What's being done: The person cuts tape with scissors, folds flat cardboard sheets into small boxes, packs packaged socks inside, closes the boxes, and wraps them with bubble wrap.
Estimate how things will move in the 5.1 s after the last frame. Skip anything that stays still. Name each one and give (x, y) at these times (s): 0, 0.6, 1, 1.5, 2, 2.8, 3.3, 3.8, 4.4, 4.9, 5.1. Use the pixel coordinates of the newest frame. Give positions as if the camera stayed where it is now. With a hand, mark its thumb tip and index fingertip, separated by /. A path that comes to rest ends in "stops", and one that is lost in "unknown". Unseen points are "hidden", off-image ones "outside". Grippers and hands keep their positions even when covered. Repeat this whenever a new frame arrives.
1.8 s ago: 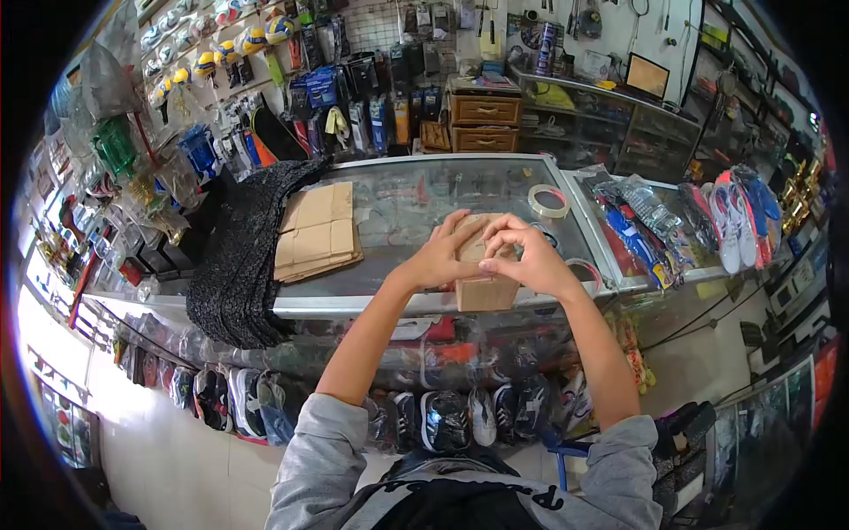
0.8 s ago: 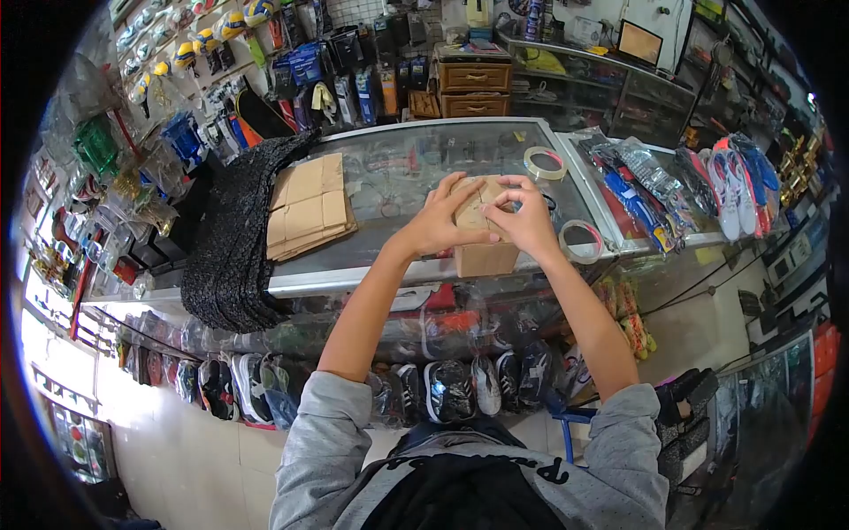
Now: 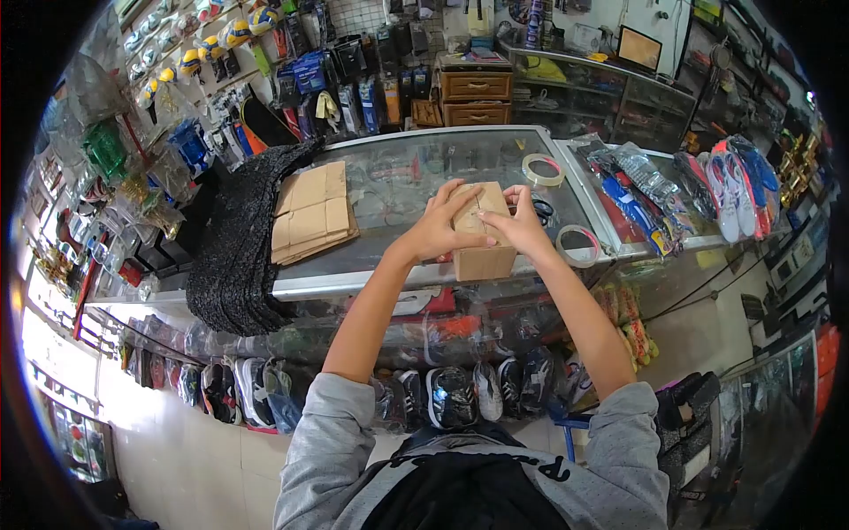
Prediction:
small cardboard box: (483, 231) (485, 228) (529, 206) (535, 201) stops
black bubble wrap strip: hidden hidden hidden hidden hidden (226, 255) (232, 244) (211, 248) (249, 237) (353, 199) (366, 188)
left hand: (490, 247)/(474, 189) (477, 223)/(451, 201) (501, 212)/(470, 187) (531, 251)/(527, 213) (520, 264)/(517, 217) (214, 304)/(205, 282) (226, 282)/(228, 260) (189, 277)/(198, 267) (237, 297)/(251, 282) (331, 251)/(337, 227) (359, 232)/(361, 212)
right hand: (476, 215)/(503, 194) (482, 230)/(512, 201) (529, 205)/(548, 186) (535, 220)/(542, 194) (532, 223)/(534, 205) (227, 283)/(228, 265) (231, 282)/(236, 265) (230, 264)/(237, 250) (273, 193)/(265, 176) (402, 134)/(404, 112) (415, 148)/(423, 131)

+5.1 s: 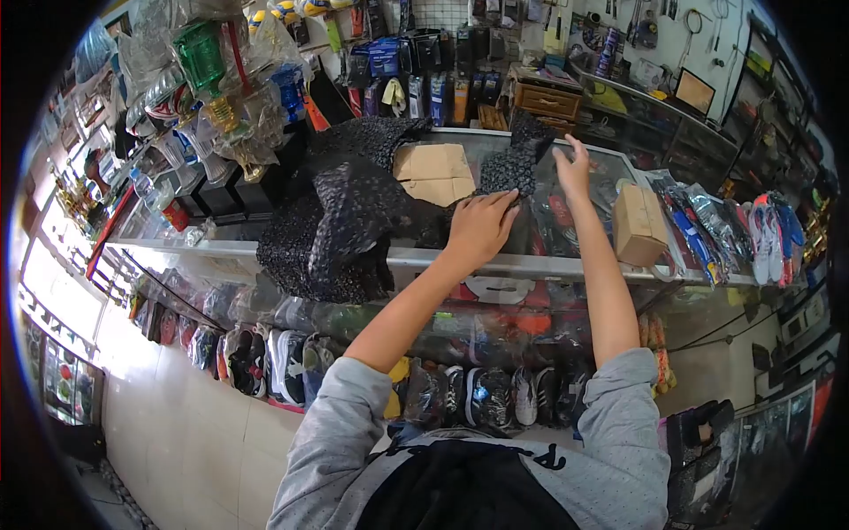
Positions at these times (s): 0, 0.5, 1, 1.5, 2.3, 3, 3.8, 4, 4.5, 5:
small cardboard box: (639, 225) (639, 225) (639, 225) (639, 225) (639, 225) (639, 225) (638, 225) (639, 227) (642, 227) (629, 210)
black bubble wrap strip: (508, 175) (488, 204) (489, 201) (511, 184) (558, 215) (552, 209) (566, 210) (566, 210) (566, 210) (554, 209)
left hand: (515, 213)/(515, 195) (448, 229)/(449, 199) (366, 231)/(362, 215) (465, 238)/(458, 217) (542, 243)/(506, 201) (549, 250)/(536, 220) (639, 218)/(616, 204) (641, 221)/(621, 204) (641, 236)/(625, 207) (544, 249)/(529, 211)
right hand: (554, 150)/(559, 137) (515, 183)/(529, 164) (442, 243)/(440, 236) (502, 225)/(498, 220) (589, 230)/(594, 204) (571, 244)/(567, 232) (654, 216)/(655, 204) (654, 220)/(656, 206) (648, 220)/(654, 211) (641, 216)/(639, 188)

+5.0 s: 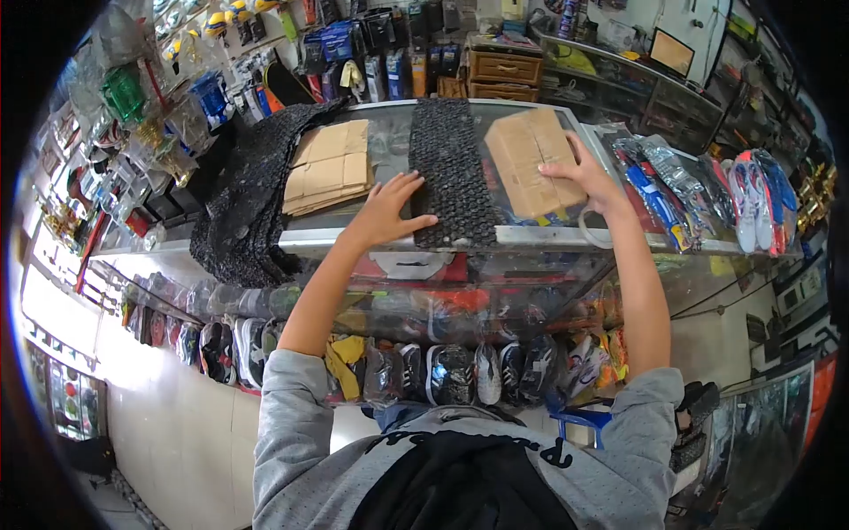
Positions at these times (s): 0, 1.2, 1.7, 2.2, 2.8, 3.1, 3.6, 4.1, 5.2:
small cardboard box: (535, 162) (450, 181) (448, 180) (453, 204) (450, 183) (451, 182) (457, 179) (459, 180) (477, 188)
black bubble wrap strip: (448, 172) (448, 228) (456, 233) (447, 146) (450, 187) (451, 188) (457, 176) (459, 174) (477, 185)
left hand: (432, 218)/(420, 177) (430, 231)/(398, 160) (434, 252)/(437, 226) (427, 230)/(425, 221) (429, 167)/(419, 169) (431, 165)/(425, 169) (436, 191)/(441, 150) (442, 183)/(451, 148) (439, 158)/(446, 141)
right hand: (540, 166)/(549, 135) (455, 172)/(434, 153) (458, 180)/(452, 164) (477, 206)/(459, 181) (489, 137)/(474, 122) (469, 214)/(454, 172) (474, 158)/(468, 168) (478, 208)/(477, 159) (499, 164)/(493, 168)

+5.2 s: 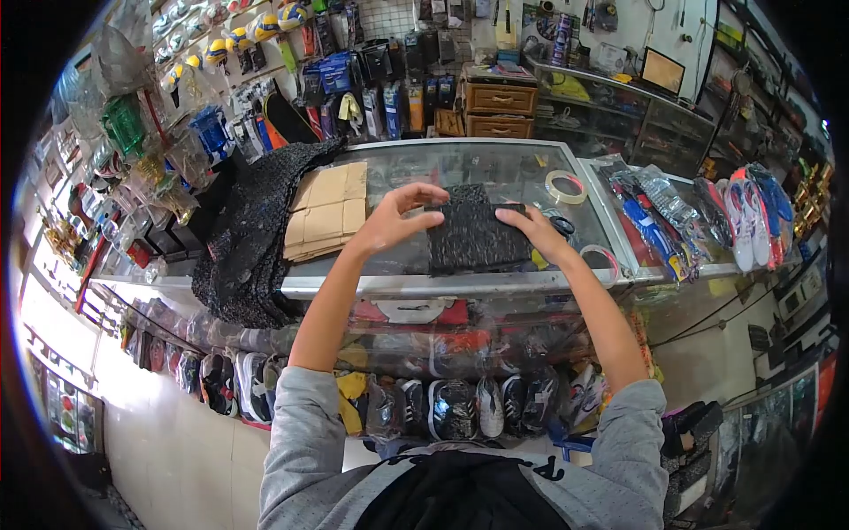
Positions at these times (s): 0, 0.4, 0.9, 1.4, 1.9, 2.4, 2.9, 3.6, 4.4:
small cardboard box: (476, 237) (473, 229) (465, 226) (458, 214) (449, 199) (476, 209) (463, 245) (462, 254) (471, 253)
black bubble wrap strip: (476, 235) (473, 229) (465, 226) (458, 214) (446, 196) (474, 216) (463, 245) (462, 258) (487, 251)
left hand: (439, 211)/(445, 192) (446, 213)/(452, 202) (441, 216)/(446, 193) (422, 187)/(419, 177) (439, 217)/(438, 235) (468, 240)/(442, 199) (451, 284)/(459, 231) (457, 239)/(442, 224) (438, 242)/(441, 222)
right hand: (498, 214)/(492, 215) (491, 252)/(492, 204) (483, 204)/(485, 209) (472, 221)/(470, 184) (465, 192)/(473, 195) (500, 235)/(504, 196) (479, 239)/(489, 188) (469, 239)/(481, 234) (408, 271)/(409, 261)

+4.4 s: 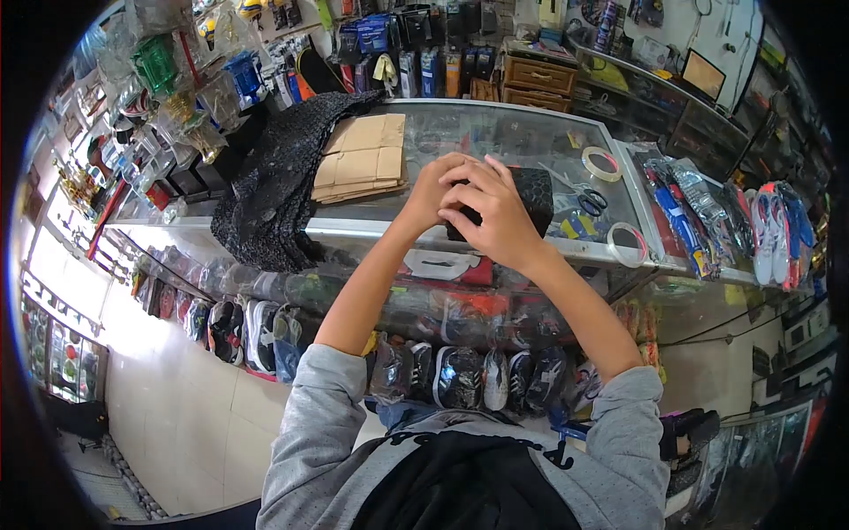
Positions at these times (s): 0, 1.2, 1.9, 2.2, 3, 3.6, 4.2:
small cardboard box: (511, 205) (500, 208) (500, 208) (496, 207) (545, 282) (582, 455) (652, 502)
black bubble wrap strip: (527, 205) (500, 211) (500, 210) (496, 207) (545, 282) (582, 455) (652, 502)
left hand: (477, 192)/(481, 174) (483, 179)/(478, 167) (477, 178)/(480, 166) (468, 166)/(472, 149) (512, 299)/(518, 263) (574, 462)/(588, 441) (664, 495)/(663, 482)
right hand: (446, 214)/(448, 204) (499, 183)/(508, 182) (493, 182)/(505, 162) (509, 229)/(503, 165) (562, 312)/(601, 289) (586, 484)/(613, 481) (663, 523)/(669, 520)

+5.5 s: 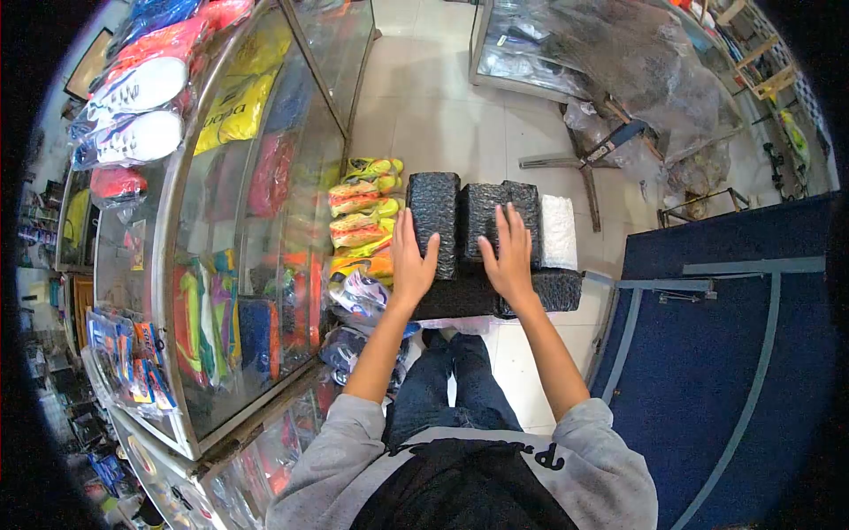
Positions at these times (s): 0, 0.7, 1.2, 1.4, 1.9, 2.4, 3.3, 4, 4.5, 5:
packaged black USA socks: (105, 361) (105, 361) (105, 361) (105, 361) (105, 361) (105, 361) (96, 393) outside outside outside
left hand: (435, 236)/(407, 210) (442, 283)/(427, 249) (404, 416)/(395, 406) (445, 450)/(442, 447) (431, 477)/(432, 473) (278, 516)/(260, 507) (125, 444)/(98, 440) outside outside outside
right hand: (483, 239)/(502, 207) (474, 269)/(482, 238) (500, 368)/(498, 359) (526, 370)/(534, 362) (469, 364)/(471, 352) (255, 471)/(249, 466) (94, 398)/(68, 387) unknown

